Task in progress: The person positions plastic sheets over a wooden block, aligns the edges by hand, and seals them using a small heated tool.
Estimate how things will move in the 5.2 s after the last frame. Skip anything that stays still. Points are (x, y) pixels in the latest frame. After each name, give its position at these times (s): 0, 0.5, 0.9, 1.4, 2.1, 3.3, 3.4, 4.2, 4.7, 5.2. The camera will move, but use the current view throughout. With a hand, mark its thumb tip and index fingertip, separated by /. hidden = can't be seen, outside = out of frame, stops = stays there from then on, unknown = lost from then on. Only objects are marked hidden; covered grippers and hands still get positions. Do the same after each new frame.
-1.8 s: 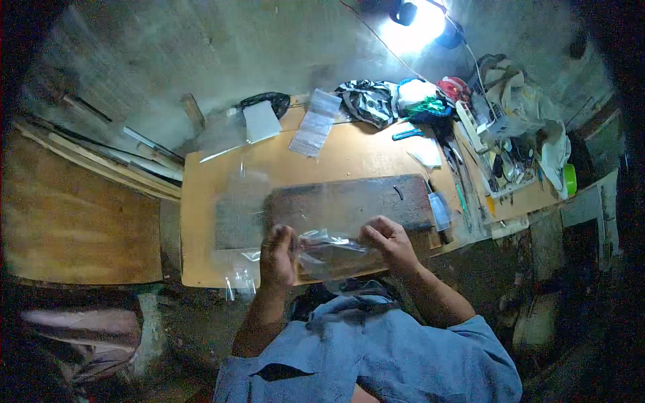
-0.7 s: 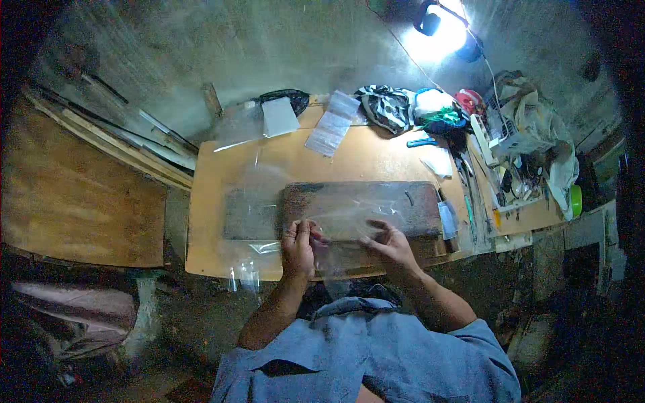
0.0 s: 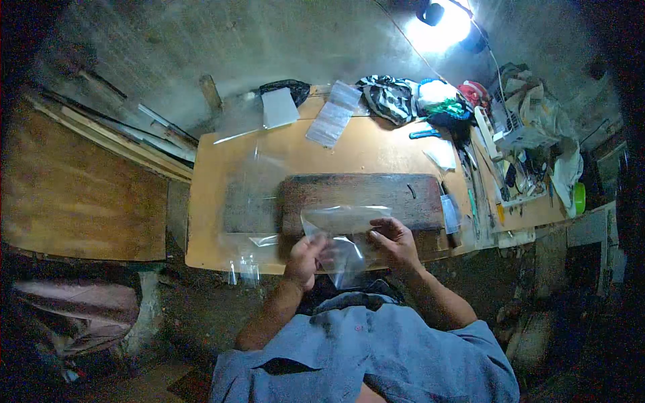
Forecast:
large clear plastic sheet: (346, 237) (349, 208) (352, 158) (345, 198) (339, 199) (343, 199) (346, 199) stops
bunch of small clear plastic strips: (450, 213) (450, 213) (450, 213) (450, 213) (450, 213) (450, 213) (450, 213) (448, 211) (450, 212) (447, 228)
left hand: (321, 235)/(325, 238) (307, 202)/(311, 205) (306, 164)/(284, 141) (321, 215)/(307, 193) (325, 211)/(324, 186) (335, 218)/(334, 194) (333, 219)/(330, 195) (353, 249)/(343, 221) (364, 249)/(355, 221) (411, 242)/(409, 230)
right hand: (374, 231)/(372, 222) (382, 202)/(391, 181) (405, 163)/(412, 131) (380, 208)/(388, 186) (370, 202)/(374, 179) (369, 221)/(379, 192) (380, 224)/(391, 197) (451, 219)/(460, 216) (456, 219)/(460, 220) (458, 227)/(458, 222)

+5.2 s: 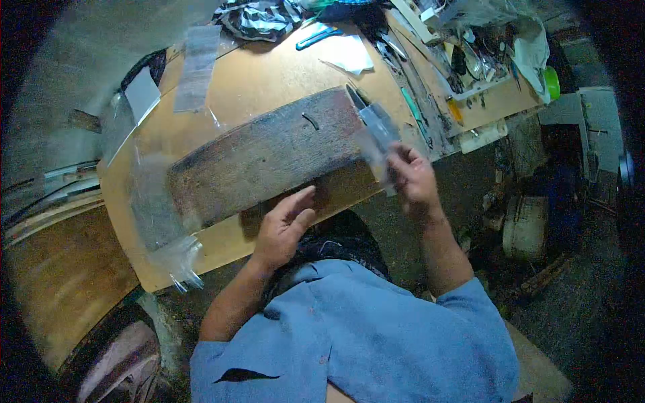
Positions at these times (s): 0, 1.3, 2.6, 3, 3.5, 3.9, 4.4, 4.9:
bunch of small clear plastic strips: (375, 158) (352, 163) (348, 155) (343, 158) stops
single small clear plastic strip: hidden (396, 176) (369, 187) (311, 231) (273, 250) (266, 220) stops
left hand: (313, 211)/(310, 188) (348, 155)/(344, 159) (335, 171)/(332, 161) (301, 215)/(304, 215) (262, 233)/(263, 235) (228, 225)/(227, 222) (268, 239)/(256, 220) (285, 229)/(263, 202)
right hand: (389, 158)/(389, 148) (409, 156)/(406, 157) (379, 175)/(376, 174) (321, 217)/(318, 214) (282, 250)/(284, 249) (271, 226)/(275, 229) (273, 219)/(277, 222) (274, 216)/(277, 218)

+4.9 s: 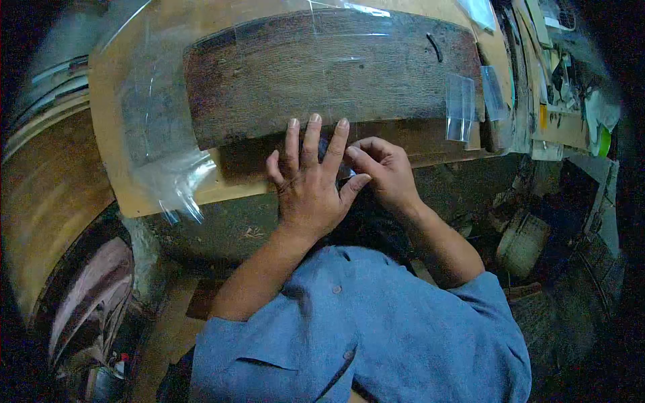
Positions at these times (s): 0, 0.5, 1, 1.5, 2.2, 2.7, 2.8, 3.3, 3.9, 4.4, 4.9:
large clear plastic sheet: (310, 60) (310, 60) (310, 60) (310, 60) (310, 60) (310, 60) (310, 60) (310, 60) (310, 60) (282, 109) (246, 234)
small black heated stick: (435, 47) (435, 47) (436, 44) (439, 32) (347, 116) (350, 108) (371, 88) (449, 31) stops
single small clear plastic strip: (338, 149) (343, 143) (347, 135) (347, 137) (339, 140) (339, 141) (341, 142) (346, 153) (331, 148) hidden hidden
left hand: (367, 176)/(344, 126) (366, 175)/(343, 125) (361, 175)/(345, 126) (358, 176)/(344, 126) (355, 173)/(342, 125) (352, 179)/(337, 129) (356, 179)/(337, 125) (361, 190)/(339, 139) (292, 159)/(291, 143) (264, 180)/(264, 176) (164, 362)/(155, 350)
right hand: (351, 150)/(348, 153) (395, 148)/(395, 154) (443, 47)/(455, 41) (442, 35)/(451, 35) (364, 124)/(358, 111) (367, 116)/(362, 102) (386, 96)/(382, 84) (452, 30)/(458, 30) (338, 138)/(340, 139) (355, 259)/(367, 240) (376, 241)/(349, 218)

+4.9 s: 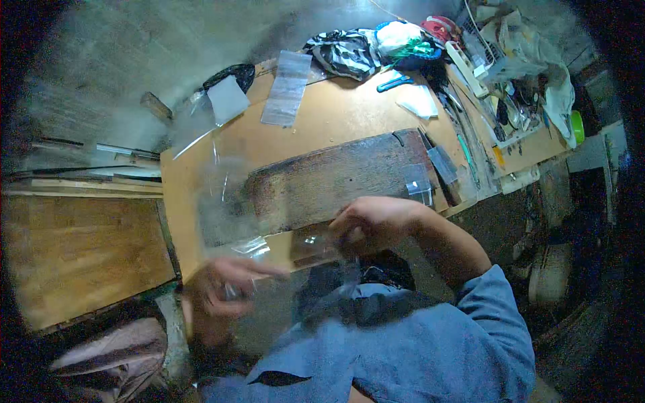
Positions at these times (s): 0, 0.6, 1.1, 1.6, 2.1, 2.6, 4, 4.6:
large clear plastic sheet: (297, 257) (323, 177) (332, 173) stops
left hand: (247, 305)/(242, 302) (299, 208)/(286, 185) (327, 206)/(318, 178) (320, 199)/(313, 175) unknown
right hand: (357, 252)/(343, 244) (351, 148)/(354, 150) (359, 198)/(360, 174) (355, 194)/(358, 168) (425, 191)/(434, 185) (421, 185)/(434, 181) (433, 180)/(436, 178) (407, 231)/(405, 222)

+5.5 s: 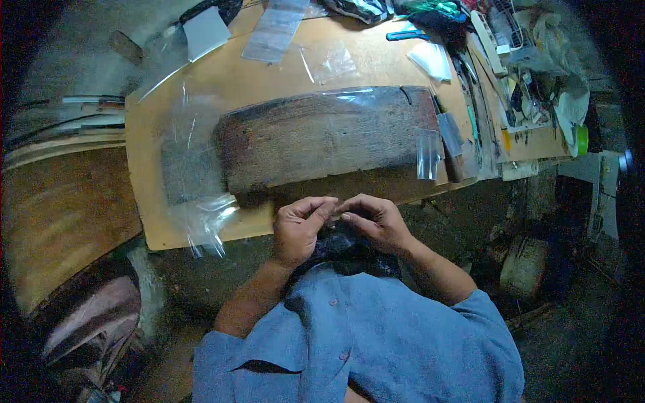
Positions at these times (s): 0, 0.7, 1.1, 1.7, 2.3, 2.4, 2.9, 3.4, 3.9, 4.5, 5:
small black heated stick: (406, 95) (406, 95) (406, 95) (406, 95) (406, 95) (406, 95) (405, 97) (349, 166) (346, 162) (416, 103) (416, 102)
single small clear plastic strip: (336, 227) (330, 196) (340, 200) (339, 194) (346, 191) (348, 190) (347, 188) (342, 187) (340, 187) (346, 190) (337, 194)
left hand: (330, 204)/(335, 201) (308, 184)/(304, 182) (349, 209)/(337, 183) (361, 206)/(342, 172) (359, 208)/(343, 172) (359, 208)/(343, 172) (357, 208)/(343, 172) (353, 210)/(343, 172) (355, 209)/(343, 171) (356, 216)/(342, 177) (322, 212)/(313, 196)
right hand: (345, 220)/(340, 209) (350, 195)/(348, 199) (349, 190)/(345, 193) (349, 187)/(344, 188) (410, 147)/(411, 139) (420, 120)/(424, 113) (412, 99)/(417, 98) (368, 174)/(363, 161) (363, 171)/(358, 159) (424, 106)/(427, 101) (348, 186)/(355, 189)

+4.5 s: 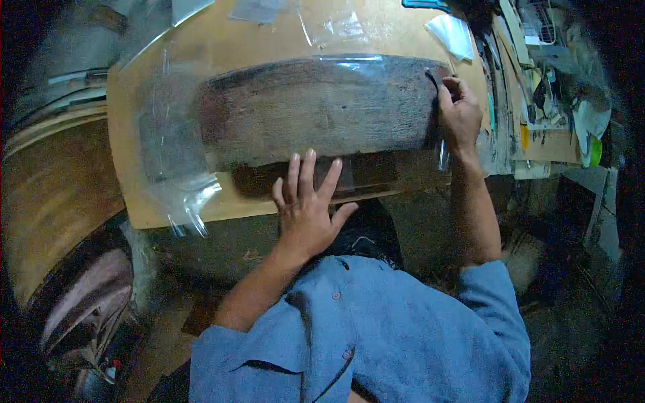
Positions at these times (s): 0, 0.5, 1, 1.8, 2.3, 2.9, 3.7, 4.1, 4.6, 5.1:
large clear plastic sheet: (322, 99) (322, 99) (322, 98) (282, 145) (273, 160) (191, 136) (179, 124) stops
single small clear plastic strip: (341, 175) (330, 179) (322, 164) hidden hidden hidden hidden hidden hidden hidden
left hand: (350, 206)/(336, 161) (311, 200)/(302, 179) (286, 163)/(303, 162) (218, 202)/(268, 191) (188, 240)/(252, 214) (117, 203)/(120, 191) (150, 216)/(143, 215) (141, 231)/(125, 232) (152, 218)/(130, 215) (169, 197)/(143, 194)
right hand: (443, 85)/(446, 80) (344, 171)/(352, 174) (336, 154)/(338, 165) (350, 189)/(340, 192) (357, 202)/(350, 208) (333, 206)/(331, 209) (327, 188)/(328, 189) (437, 202)/(252, 304) (442, 175)/(328, 291) (407, 399)/(366, 288)

